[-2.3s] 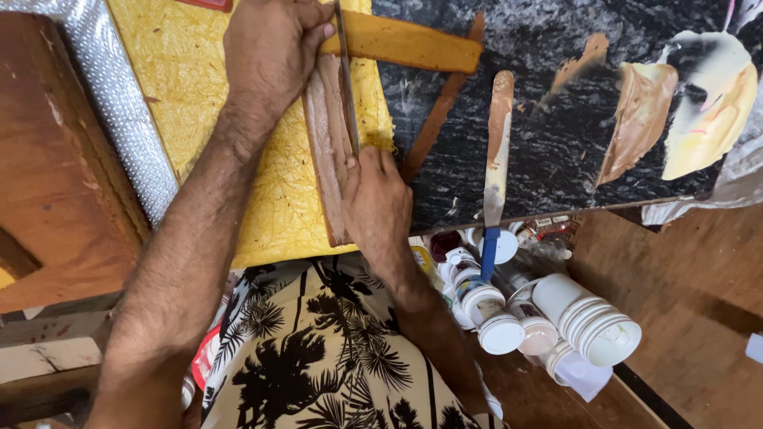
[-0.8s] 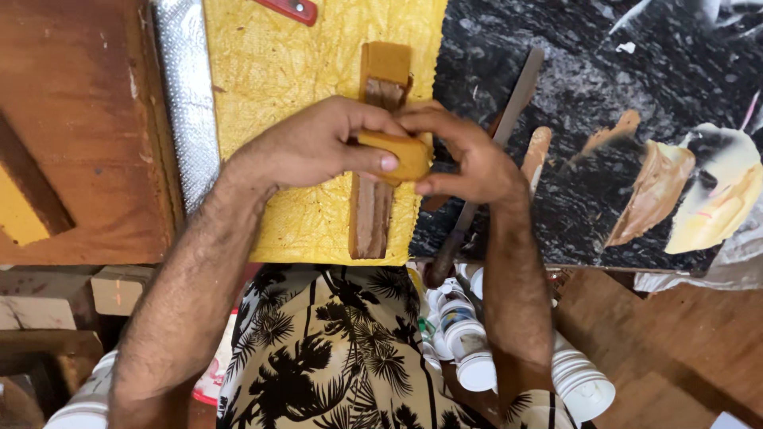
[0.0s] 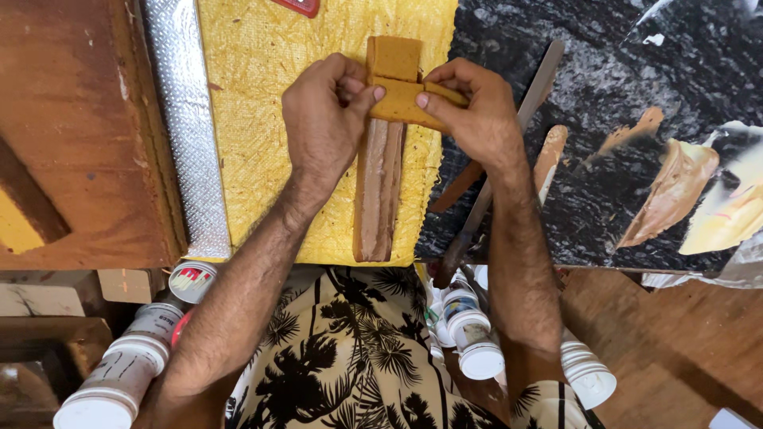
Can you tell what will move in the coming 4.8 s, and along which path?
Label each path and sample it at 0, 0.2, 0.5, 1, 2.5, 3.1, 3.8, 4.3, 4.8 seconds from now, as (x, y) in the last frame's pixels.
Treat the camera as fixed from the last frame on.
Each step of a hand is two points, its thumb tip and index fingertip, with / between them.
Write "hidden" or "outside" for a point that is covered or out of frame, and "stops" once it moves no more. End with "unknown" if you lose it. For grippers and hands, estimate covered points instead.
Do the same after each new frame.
long knife with dark handle: (503, 155) (503, 155) (503, 155) (466, 170) (543, 154) (543, 154) (543, 154) (478, 185) (433, 202)
thin yellow cake slice: (411, 104) (419, 110) (441, 115) (447, 113) (440, 118) (423, 158) (433, 148) (430, 140) (439, 146)
left hand: (377, 91)/(363, 80) (389, 104)/(396, 69) (394, 123)/(407, 86) (417, 194)/(422, 86) (332, 163)/(324, 134) (396, 152)/(390, 132) (418, 216)/(412, 127) (410, 226)/(417, 126) (395, 240)/(420, 128)
right hand: (421, 99)/(430, 82) (419, 104)/(433, 85) (457, 209)/(500, 186) (433, 254)/(448, 234) (439, 138)/(465, 113) (422, 159)/(425, 137) (506, 171)/(530, 157) (442, 263)/(464, 239) (403, 269)/(424, 242)

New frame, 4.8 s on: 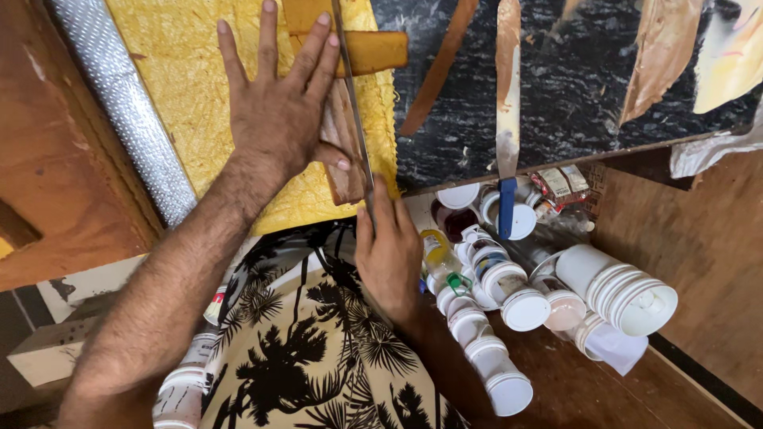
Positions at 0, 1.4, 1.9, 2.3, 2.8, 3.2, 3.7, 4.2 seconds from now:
long knife with dark handle: (354, 107) (406, 45) (406, 45) (419, 65) (338, 132) (361, 110) (363, 65) (363, 65)
thin yellow cake slice: (364, 52) (347, 113) (343, 98) (337, 96) (340, 102) (347, 76) (358, 83) (332, 140)
left hand: (346, 175)/(336, 37) (297, 133)/(265, 75) (350, 178)/(315, 87) (357, 193)/(331, 89) (355, 200)/(335, 90) (351, 198)/(329, 88) (334, 192)/(296, 93) (329, 170)/(317, 136)
right hand: (361, 206)/(378, 172) (353, 116)/(349, 87) (342, 90)/(351, 71) (423, 163)/(450, 123) (361, 232)/(371, 206) (370, 183)/(383, 154) (375, 93)/(367, 72) (350, 139)/(354, 111)

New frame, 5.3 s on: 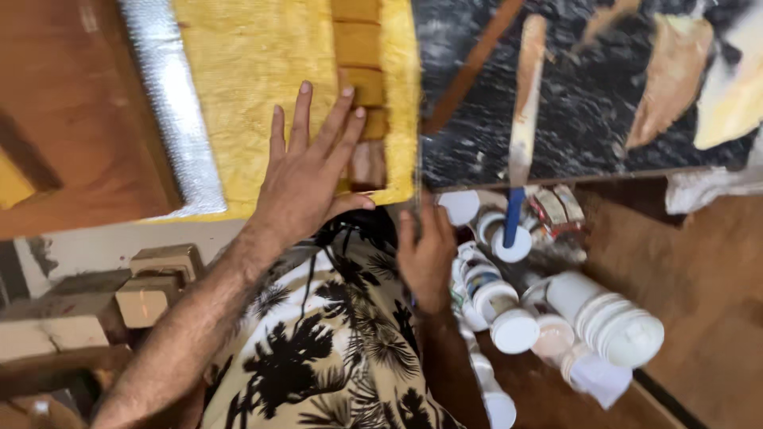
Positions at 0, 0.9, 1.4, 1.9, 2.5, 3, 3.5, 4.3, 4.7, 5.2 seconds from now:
long knife with dark handle: (418, 131) (260, 97) (221, 134) (235, 123) (248, 113) (254, 120) (260, 119) (265, 124) (272, 137) (285, 168)
thick yellow cake strip with brown crust: (17, 167) (102, 77) (236, 76) (259, 97) (264, 98) (265, 111) (274, 118) (267, 110) (265, 108) (245, 91)
left hand: (371, 208)/(356, 111) (129, 108)/(86, 66) (248, 83)/(209, 35) (251, 61)/(239, 17) (248, 57)/(236, 18) (245, 59)/(246, 31) (252, 57)/(262, 57) (254, 76)/(260, 54) (246, 72)/(253, 47) (250, 84)/(206, 46)
right hand: (408, 215)/(424, 190) (348, 224)/(361, 197) (289, 239)/(306, 196) (294, 225)/(312, 199) (290, 221)/(312, 197) (292, 207)/(311, 206) (287, 193)/(307, 196) (291, 198)/(311, 198) (296, 207)/(312, 211) (310, 248)/(327, 246)

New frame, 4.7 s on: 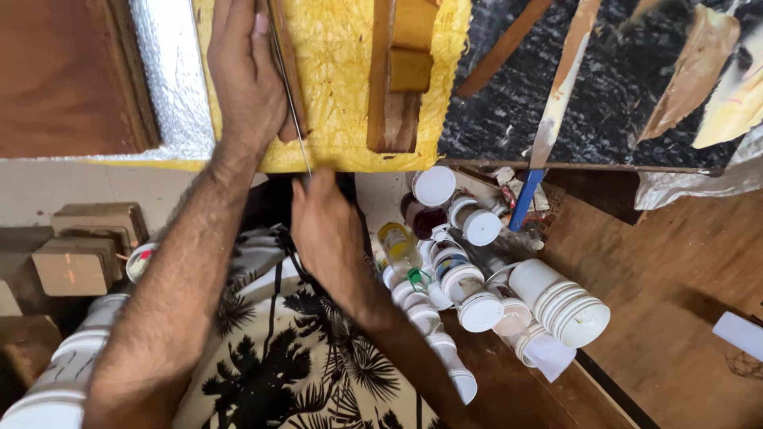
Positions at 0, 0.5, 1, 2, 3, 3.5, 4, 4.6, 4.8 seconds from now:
long knife with dark handle: (290, 95) (291, 139) (204, 23) stops
thick yellow cake strip with brown crust: (274, 60) (254, 34) outside outside stops
thin yellow cake slice: (292, 60) (292, 60) (282, 20) (381, 82) (389, 64) outside (275, 0) stops
left hand: (254, 10)/outside (257, 27)/outside outside (386, 100)/(381, 50) (377, 116)/(365, 54) (327, 92)/(330, 22) (369, 155)/(365, 96) (386, 173)/(377, 106) (403, 159)/(375, 70)
right hand: (293, 181)/(309, 188) (300, 228)/(319, 227) (291, 139)/(306, 103) (384, 157)/(396, 154) (327, 168)/(359, 130) (441, 137)/(440, 117) (392, 117)/(389, 103) (463, 100)/(460, 72) (456, 83)/(455, 56)

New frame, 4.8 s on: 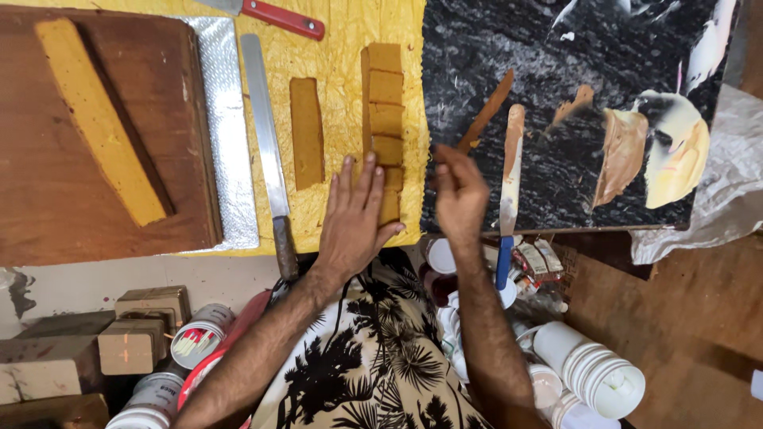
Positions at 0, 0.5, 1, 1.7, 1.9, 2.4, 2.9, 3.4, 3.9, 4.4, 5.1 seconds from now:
layered cake bar with chocolate cream: (383, 133) (383, 133) (378, 141) (326, 198) (289, 178) (233, 152) (243, 158) (247, 161) (257, 169) (247, 166) (252, 160)
left hand: (405, 227)/(379, 166) (404, 238)/(378, 155) (316, 204)/(287, 170) (260, 175)/(321, 151) (288, 192)/(280, 141) (163, 178)/(116, 136) (124, 202)/(56, 160) (142, 206)/(102, 159) (137, 207)/(99, 161) (105, 198)/(81, 158) (216, 176)/(186, 81)
right hand: (441, 170)/(439, 151) (391, 174)/(407, 134) (366, 151)/(394, 134) (366, 182)/(343, 147) (319, 190)/(294, 171) (246, 158)/(268, 122) (262, 145)/(275, 112) (222, 106)/(214, 64) (236, 110)/(231, 67) (250, 278)/(246, 202) (249, 273)/(242, 187)

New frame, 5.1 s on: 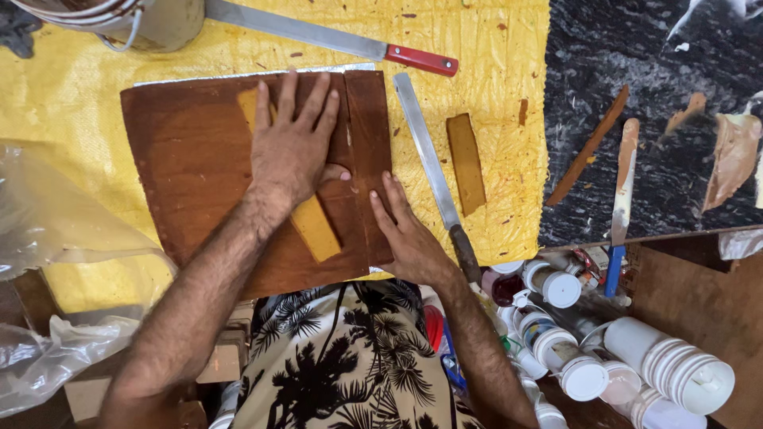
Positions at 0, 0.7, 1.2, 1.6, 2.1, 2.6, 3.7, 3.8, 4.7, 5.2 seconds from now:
layered cake bar with chocolate cream: (374, 167) (371, 171) (365, 173) (358, 173) (353, 169) (358, 165) (460, 160) (463, 157) (443, 149) (468, 141)
blue-handled icing spatula: (621, 209) (621, 209) (621, 209) (621, 209) (621, 209) (621, 209) (621, 209) (600, 220) (693, 218) (599, 222)
left hand: (347, 180)/(334, 95) (340, 183)/(334, 88) (357, 205)/(357, 99) (353, 237)/(360, 122) (275, 206)/(260, 177) (308, 225)/(299, 194) (479, 167)/(457, 132) (481, 172)/(452, 124) (463, 249)/(441, 192) (468, 240)/(468, 180)
right hand: (365, 273)/(369, 191) (346, 121)/(349, 76) (367, 246)/(379, 215) (363, 232)/(376, 210) (350, 219)/(368, 205) (352, 215)/(370, 192) (526, 272)/(561, 248) (550, 282)/(578, 262) (664, 266)/(688, 247) (587, 285)/(595, 263)

